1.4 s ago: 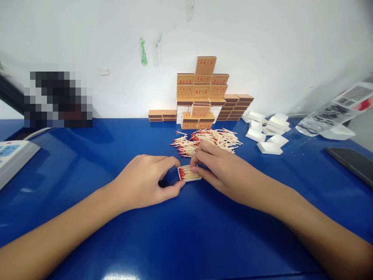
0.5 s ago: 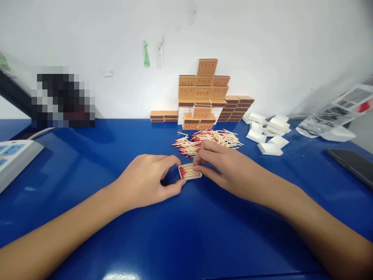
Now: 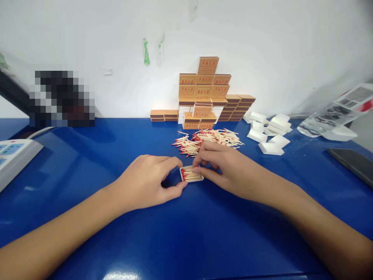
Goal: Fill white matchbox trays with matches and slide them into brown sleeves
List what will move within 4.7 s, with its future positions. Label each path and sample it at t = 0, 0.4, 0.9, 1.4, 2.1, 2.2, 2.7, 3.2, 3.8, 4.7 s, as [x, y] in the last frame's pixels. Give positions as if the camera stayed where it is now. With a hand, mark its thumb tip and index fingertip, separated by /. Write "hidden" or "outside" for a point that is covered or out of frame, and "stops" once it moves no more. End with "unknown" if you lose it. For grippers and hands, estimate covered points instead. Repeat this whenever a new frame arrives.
red-tipped match: hidden [197, 159] [197, 160] [200, 175] [192, 164] [194, 164] [195, 166] [195, 167] [200, 167] [189, 166]
right hand: [197, 168]/[197, 171] [201, 155]/[202, 160] [201, 158]/[202, 162] [203, 153]/[201, 154] [204, 159]/[204, 165] [202, 164]/[201, 169] [202, 167]/[203, 170] [200, 169]/[204, 174] [196, 160]/[201, 165] [191, 170]/[194, 172]

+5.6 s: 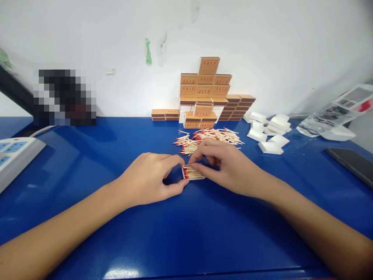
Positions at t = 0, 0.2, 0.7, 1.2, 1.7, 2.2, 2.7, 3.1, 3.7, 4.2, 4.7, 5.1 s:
red-tipped match: hidden hidden hidden [199, 158] [190, 168] [192, 171] hidden hidden hidden hidden hidden hidden
red-tipped match: hidden hidden hidden hidden hidden hidden hidden hidden [194, 167] [192, 171] [191, 174] hidden
left hand: [184, 178]/[182, 170] [185, 182]/[183, 174] [184, 183]/[182, 173] [185, 182]/[183, 172] [183, 180]/[181, 170] [184, 179]/[183, 169] [184, 180]/[183, 170] [186, 186]/[185, 177] [183, 179]/[182, 170] [184, 181]/[183, 172] stops
right hand: [196, 164]/[193, 167] [193, 169]/[191, 171] [197, 168]/[198, 171] [202, 155]/[202, 159] [199, 163]/[198, 168] [199, 172]/[200, 174] [199, 169]/[200, 173] [196, 154]/[195, 155] [203, 166]/[205, 168] [199, 173]/[199, 176] [199, 175]/[202, 177] [197, 174]/[201, 178]

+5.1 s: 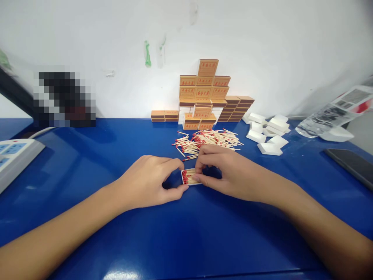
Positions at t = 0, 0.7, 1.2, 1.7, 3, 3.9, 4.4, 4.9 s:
right hand: [196, 175]/[201, 179] [193, 175]/[201, 179] [200, 156]/[200, 157] [201, 156]/[203, 160] [196, 158]/[199, 163] [200, 154]/[199, 157] [204, 152]/[206, 158] [205, 155]/[207, 161]

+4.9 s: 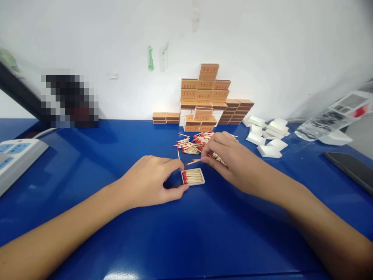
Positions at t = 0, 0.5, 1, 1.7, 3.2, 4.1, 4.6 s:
red-tipped match: [194, 162] [193, 170] [191, 173] hidden hidden hidden hidden
right hand: [205, 157]/[207, 162] [201, 168]/[205, 173] [200, 176]/[201, 182] [200, 170]/[198, 175] [198, 174]/[195, 179] [195, 175]/[198, 178] [256, 116]/[260, 121]

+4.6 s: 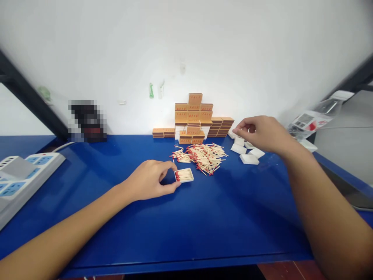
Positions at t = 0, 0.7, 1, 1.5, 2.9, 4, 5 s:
white matchbox tray with matches: [184, 176] [179, 162] [179, 160] [181, 161] [181, 169] hidden hidden
brown matchbox sleeve: [228, 119] [235, 113] [202, 150] [195, 156] [184, 167] [167, 126] [170, 127]
left hand: [177, 183]/[177, 174] [174, 170]/[171, 160] [174, 169]/[172, 158] [176, 170]/[175, 157] [184, 181]/[181, 164] [164, 129]/[164, 124] [162, 150]/[163, 148]
right hand: [234, 131]/[237, 135] [239, 110]/[242, 116] [207, 140]/[211, 150] [200, 151]/[205, 161] [193, 176]/[183, 159] [210, 154]/[205, 157] [242, 134]/[243, 137]

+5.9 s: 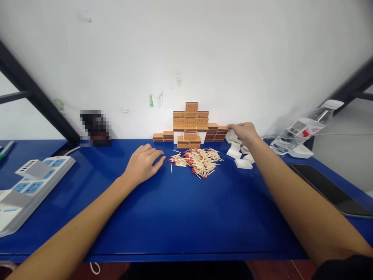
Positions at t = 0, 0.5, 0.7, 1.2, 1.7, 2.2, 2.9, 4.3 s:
brown matchbox sleeve: [223, 128] [232, 123] [231, 130] [178, 181] [154, 172] [153, 170] stops
empty white matchbox tray: [234, 154] [234, 154] [234, 154] [234, 154] [233, 153] [197, 179] [182, 191] [183, 191]
left hand: [163, 157]/[164, 156] [167, 160]/[166, 157] [170, 164]/[169, 160] [184, 190]/[175, 177] [156, 173]/[146, 173] [183, 189]/[180, 172] [180, 199]/[175, 187] [178, 195]/[174, 187]
right hand: [227, 126]/[232, 130] [234, 122]/[239, 127] [237, 126]/[241, 132] [181, 182]/[187, 189] [234, 156]/[238, 156] [204, 184]/[204, 187] [200, 162]/[200, 162] [200, 163]/[205, 166]

